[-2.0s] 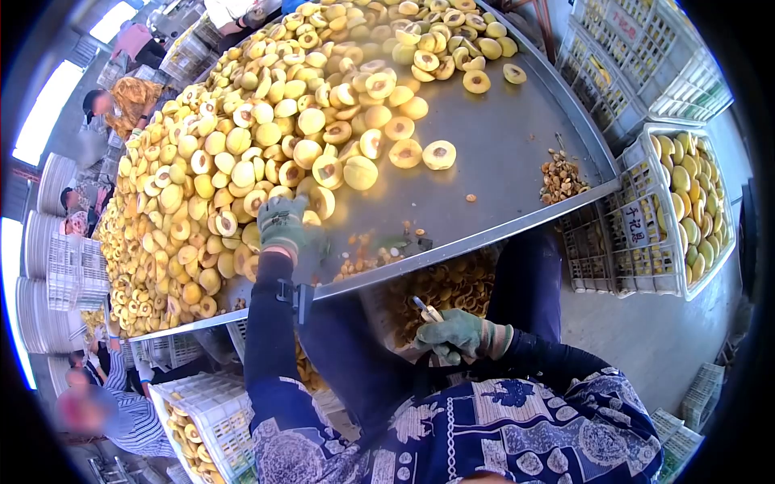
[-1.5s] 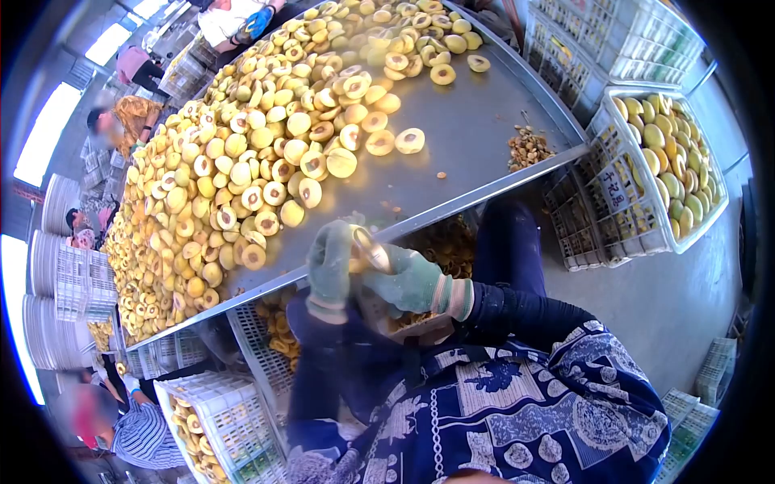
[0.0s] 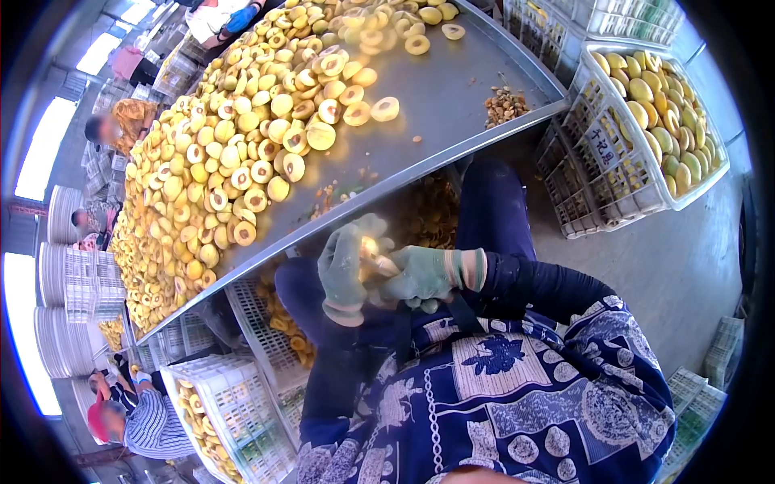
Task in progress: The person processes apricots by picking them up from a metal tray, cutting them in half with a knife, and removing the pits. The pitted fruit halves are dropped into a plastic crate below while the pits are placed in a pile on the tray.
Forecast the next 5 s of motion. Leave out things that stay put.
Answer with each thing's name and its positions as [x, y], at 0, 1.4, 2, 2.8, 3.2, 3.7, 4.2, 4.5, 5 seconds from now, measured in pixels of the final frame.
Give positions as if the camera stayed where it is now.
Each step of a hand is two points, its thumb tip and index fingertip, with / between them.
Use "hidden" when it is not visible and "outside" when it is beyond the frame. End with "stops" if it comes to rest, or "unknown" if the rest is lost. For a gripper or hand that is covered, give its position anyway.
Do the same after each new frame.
small pitting knife: [384, 264] [372, 246] [360, 218] [382, 245] [391, 245] [379, 260] [372, 242] [386, 221] [360, 232]
yellow apricot half: [245, 232] [255, 230] [342, 217] [363, 235] [368, 237] [369, 241] [285, 258] hidden hidden
yellow apricot half: [245, 215] [245, 215] [245, 215] [245, 215] [245, 215] [245, 215] [245, 215] [245, 215] [269, 220]
left hand: [345, 229]/[360, 216] [257, 228]/[243, 230] [305, 200]/[337, 183] [343, 209]/[357, 199] [341, 203]/[371, 199] [338, 221]/[354, 204] [273, 244]/[267, 234] [236, 242]/[227, 237] [266, 212]/[265, 215]
right hand: [373, 288]/[385, 297] [363, 260]/[369, 273] [354, 238]/[351, 221] [380, 265]/[381, 258] [387, 270]/[389, 270] [378, 281]/[383, 299] [373, 254]/[368, 272] [375, 233]/[375, 245] [351, 249]/[360, 255]

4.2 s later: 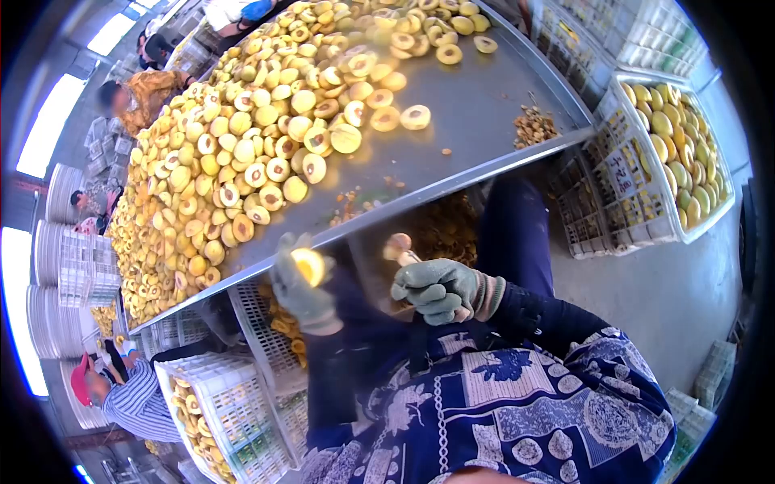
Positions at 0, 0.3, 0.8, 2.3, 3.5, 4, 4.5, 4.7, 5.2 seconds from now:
small pitting knife: [408, 259] [412, 233] [387, 244] [418, 273] [411, 251] [416, 249] [382, 227] [398, 227] [405, 254]
yellow apricot half: [258, 214] [258, 214] [282, 220] [405, 252] [275, 266] hidden hidden hidden hidden
yellow apricot half: [271, 197] [271, 197] [271, 197] [271, 197] [271, 197] [276, 197] [328, 209] [370, 220] [382, 242]
left hand: [298, 252]/[289, 240] [248, 242]/[237, 235] [282, 213]/[280, 215] [370, 222]/[393, 212] [256, 251]/[265, 241] [279, 193]/[261, 184] [330, 204]/[324, 182] [343, 205]/[365, 187] [352, 223]/[366, 205]
right hand: [408, 271]/[402, 289] [400, 245]/[398, 257] [378, 262]/[386, 268] [414, 302]/[414, 306] [399, 265]/[398, 281] [403, 259]/[413, 270] [372, 240]/[376, 236] [393, 244]/[395, 225] [397, 273]/[394, 251]

